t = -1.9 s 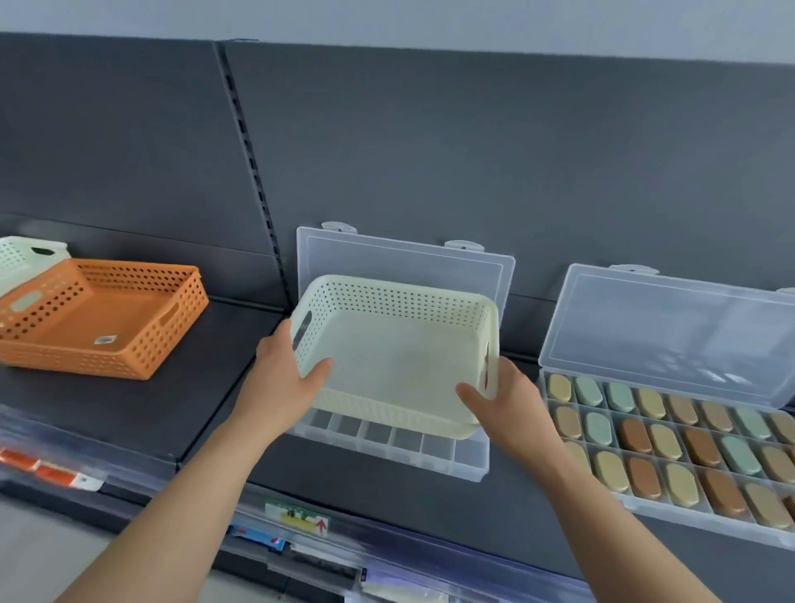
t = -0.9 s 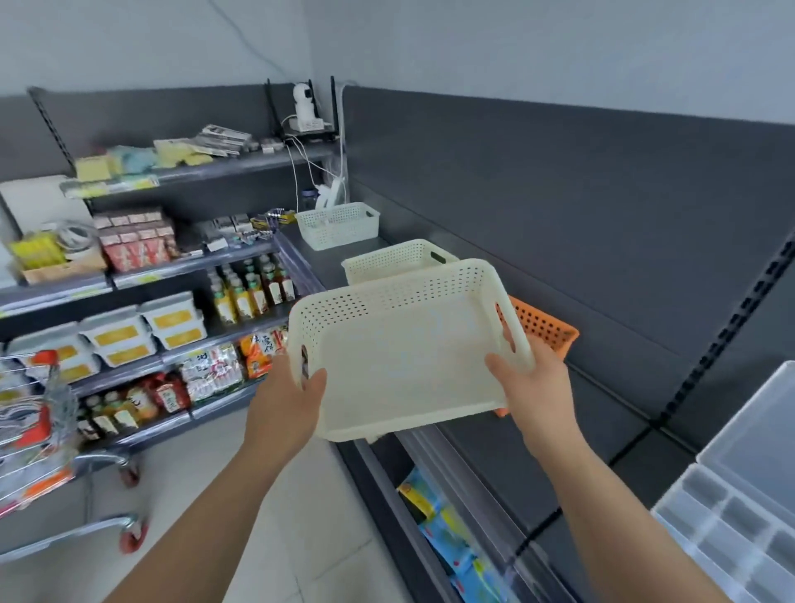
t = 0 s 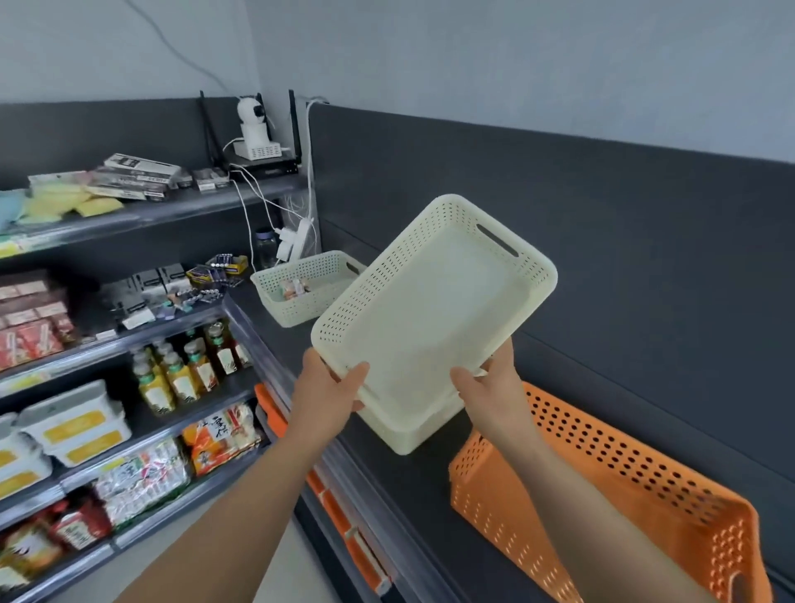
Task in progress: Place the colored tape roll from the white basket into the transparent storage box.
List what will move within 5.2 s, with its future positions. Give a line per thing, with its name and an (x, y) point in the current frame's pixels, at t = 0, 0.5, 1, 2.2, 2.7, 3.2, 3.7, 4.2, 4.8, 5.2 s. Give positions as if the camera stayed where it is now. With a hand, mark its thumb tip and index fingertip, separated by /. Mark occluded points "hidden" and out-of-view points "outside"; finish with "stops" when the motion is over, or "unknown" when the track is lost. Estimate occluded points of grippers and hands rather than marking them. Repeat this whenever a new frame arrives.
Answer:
empty pale perforated basket: (434, 311) (435, 341) (409, 376) (434, 361) stops
white perforated basket of small items: (306, 286) (306, 286) (306, 286) (305, 285) (313, 261) (385, 393) outside outside outside outside
left hand: (365, 363)/(343, 348) (358, 325)/(344, 337) (360, 332)/(347, 340) (271, 277)/(276, 280) (277, 247)/(276, 258) (352, 352)/(314, 356) outside outside outside outside
right hand: (457, 368)/(480, 324) (447, 370)/(466, 345) (427, 386)/(442, 382) (302, 302)/(301, 309) (311, 288)/(301, 291) (373, 492)/(336, 492) outside outside outside outside

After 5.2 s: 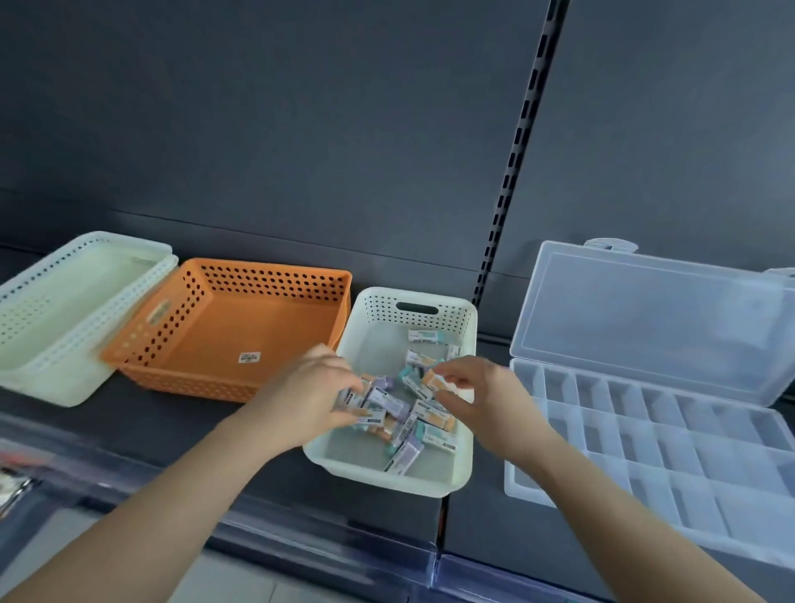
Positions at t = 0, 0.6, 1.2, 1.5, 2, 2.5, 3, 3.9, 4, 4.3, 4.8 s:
small orange labeled stick: hidden hidden (428, 358) (387, 343) (383, 335) (509, 326) (547, 356) (533, 385) (534, 386) hidden hidden
small teal labeled stick: hidden hidden hidden hidden (446, 339) (570, 357) (563, 391) stops
small orange labeled stick: hidden hidden (414, 344) (358, 334) (334, 341) (470, 329) (544, 350) (541, 368) (541, 369) (581, 363) (639, 385)
small purple labeled stick: hidden hidden (480, 336) (447, 344) (523, 341) (618, 336) (579, 376) (637, 378) (643, 378) (662, 379) (682, 392)
left hand: (368, 418)/(372, 385) (372, 418)/(369, 404) (421, 364)/(416, 364) (383, 352)/(378, 355) (377, 349)/(383, 347) (507, 329)/(501, 319) (543, 353)/(547, 343) (535, 373)/(522, 368) (538, 374)/(522, 366) (581, 374)/(560, 375) (604, 380)/(607, 377)
right hand: (437, 390)/(431, 369) (400, 382)/(399, 382) (470, 343)/(465, 345) (438, 351)/(434, 339) (432, 347)/(443, 349) (591, 341)/(589, 349) (568, 383)/(583, 395) (619, 376)/(632, 395) (626, 374)/(650, 400) (666, 376)/(673, 399) (691, 389)/(684, 382)

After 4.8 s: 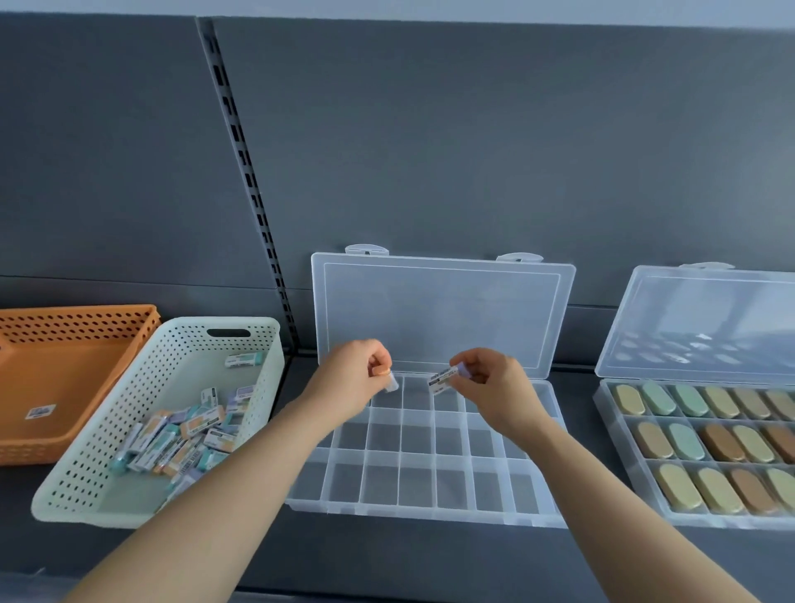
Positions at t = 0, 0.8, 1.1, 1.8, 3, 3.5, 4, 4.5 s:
small orange labeled stick: (386, 378) (386, 393) (387, 395) hidden hidden (386, 392) stops
small purple labeled stick: (447, 378) (421, 382) (421, 395) stops
small teal labeled stick: hidden hidden hidden hidden (202, 412) (108, 385) (186, 362) (426, 366)
small teal labeled stick: hidden hidden hidden hidden hidden (216, 413) (290, 357) (486, 358)
small orange labeled stick: hidden hidden hidden hidden hidden (22, 389) (100, 361) (393, 362)
small purple labeled stick: hidden hidden hidden hidden (189, 347) (213, 338) (241, 328) (530, 348)
left hand: (385, 378)/(383, 374) (394, 381)/(393, 366) (394, 379)/(386, 363) (211, 422)/(221, 389) (193, 416)/(200, 405) (105, 398)/(106, 394) (185, 360)/(182, 355) (422, 364)/(420, 359)
right hand: (456, 374)/(450, 368) (416, 370)/(415, 372) (417, 385)/(416, 386) (271, 378)/(267, 357) (216, 359)/(211, 355) (197, 408)/(215, 398) (274, 331)/(267, 343) (494, 355)/(502, 346)

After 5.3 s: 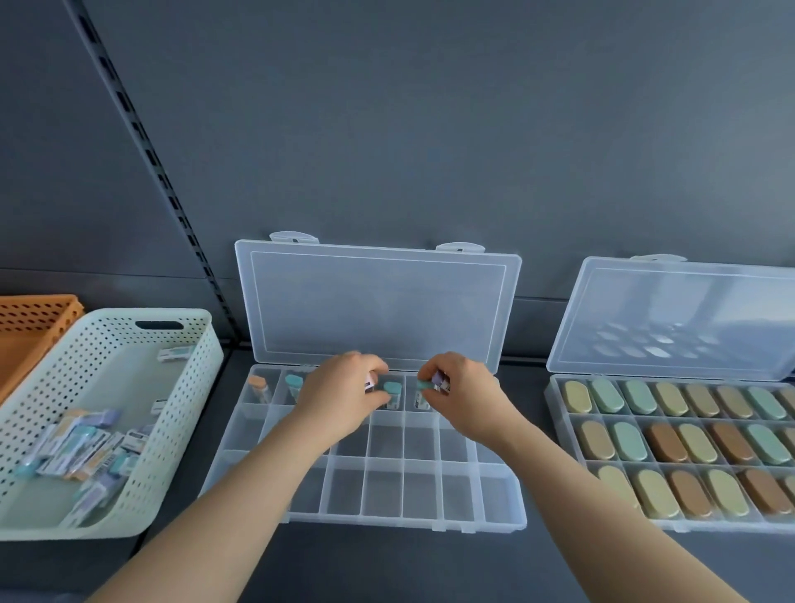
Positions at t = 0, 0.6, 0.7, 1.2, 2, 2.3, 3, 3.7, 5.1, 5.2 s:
small orange labeled stick: (370, 382) (402, 370) (421, 372) (451, 385) (455, 397) stops
small purple labeled stick: (440, 380) (479, 377) (487, 374) (502, 379) (493, 394) (488, 400) (480, 400) stops
small purple labeled stick: hidden hidden hidden hidden hidden hidden hidden hidden outside (9, 415)
small orange labeled stick: hidden hidden hidden hidden hidden hidden hidden hidden (71, 425) (68, 395)
small orange labeled stick: hidden hidden hidden hidden hidden hidden hidden hidden (111, 388) (119, 367)
left hand: (391, 388)/(387, 365) (402, 361)/(413, 350) (421, 360)/(432, 348) (445, 381)/(459, 360) (464, 387)/(471, 356) (462, 378)/(460, 356) (141, 425)/(142, 394) outside outside (1, 403)/(11, 391)
right hand: (427, 383)/(423, 379) (482, 359)/(459, 352) (494, 361)/(473, 348) (505, 366)/(503, 357) (493, 385)/(488, 382) (488, 390)/(482, 382) (246, 404)/(244, 375) (155, 404)/(158, 395) (90, 405)/(92, 402) (94, 375)/(100, 377)

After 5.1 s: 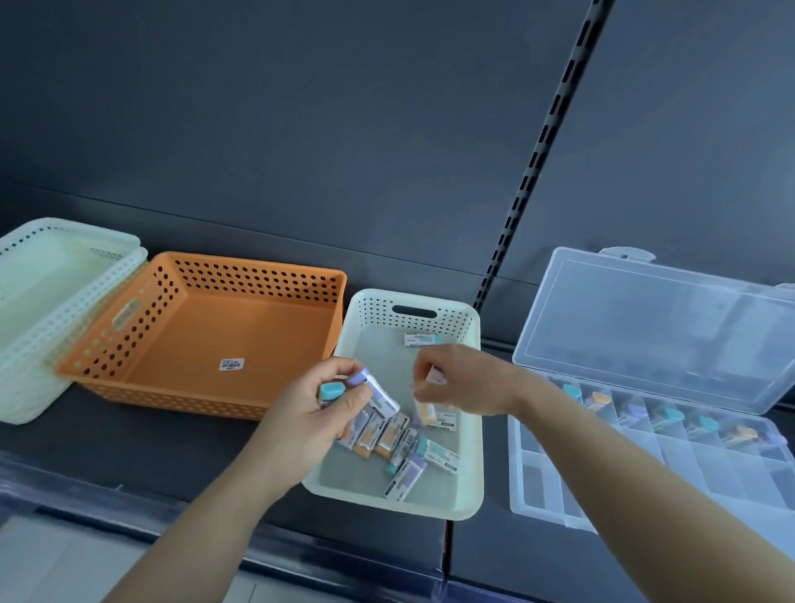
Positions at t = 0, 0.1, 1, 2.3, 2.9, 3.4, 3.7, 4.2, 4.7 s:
small purple labeled stick: (375, 393) (401, 395) (543, 435) hidden hidden hidden hidden (540, 433) (540, 433)
small orange labeled stick: (425, 409) (443, 383) (611, 435) (578, 444) stops
small teal labeled stick: (330, 392) (357, 391) (535, 416) (610, 415) (632, 438) (615, 452) stops
small orange labeled stick: (436, 375) (465, 360) (653, 427) (673, 434) (709, 447) (670, 451) (648, 457) stops
small teal labeled stick: hidden hidden hidden (447, 455) (447, 455) (447, 455) (447, 455) (435, 449) (424, 444)
left hand: (369, 385)/(371, 369) (395, 383)/(396, 371) (554, 418)/(551, 417) (609, 397)/(621, 394) (641, 431)/(638, 423) (628, 446)/(623, 427) (638, 444)/(623, 417) (524, 414)/(517, 391) (423, 442)/(427, 429)
right hand: (414, 388)/(420, 386) (439, 363)/(444, 367) (624, 427)/(617, 421) (676, 429)/(654, 395) (703, 442)/(695, 436) (670, 451)/(679, 452) (643, 448)/(629, 444) (610, 416)/(592, 393) (464, 393)/(452, 375)

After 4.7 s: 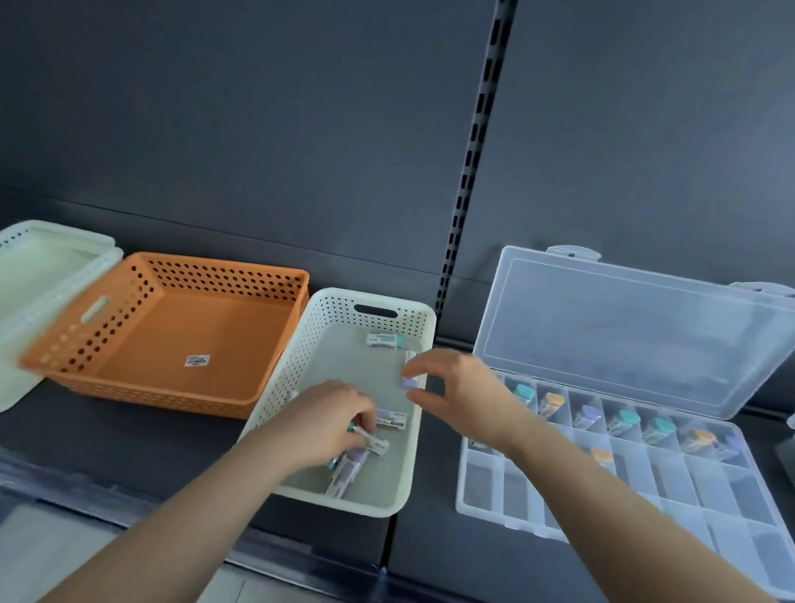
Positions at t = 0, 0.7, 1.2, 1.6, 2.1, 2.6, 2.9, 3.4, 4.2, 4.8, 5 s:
small teal labeled stick: hidden hidden (342, 454) (292, 429) (305, 398) (530, 412) (622, 429) (634, 465) (628, 469) (628, 469) hidden
small purple labeled stick: hidden hidden hidden (340, 466) (367, 408) (648, 407) (740, 453) (730, 475) (691, 484) (704, 489) hidden
small teal labeled stick: (369, 440) (308, 398) (274, 403) (243, 407) (264, 391) (509, 424) (606, 427) (646, 456) (666, 437) (728, 451) (738, 475)
small purple labeled stick: (389, 418) (364, 389) (369, 402) (349, 434) (390, 389) (711, 415) outside (768, 472) (706, 473) outside outside
left hand: (371, 438)/(377, 426) (341, 421)/(324, 413) (354, 430)/(332, 423) (289, 406)/(284, 412) (306, 384)/(317, 371) (542, 392)/(549, 383) (647, 444)/(626, 423) (641, 452)/(647, 438) (692, 446)/(673, 435) (693, 448)/(717, 435) (720, 472)/(732, 432)
right hand: (408, 391)/(400, 373) (369, 396)/(364, 393) (373, 414)/(368, 404) (346, 470)/(338, 446) (379, 404)/(374, 398) (656, 404)/(654, 407) (739, 440)/(737, 444) (716, 459)/(721, 461) (672, 467)/(667, 455) outside/(782, 446) outside

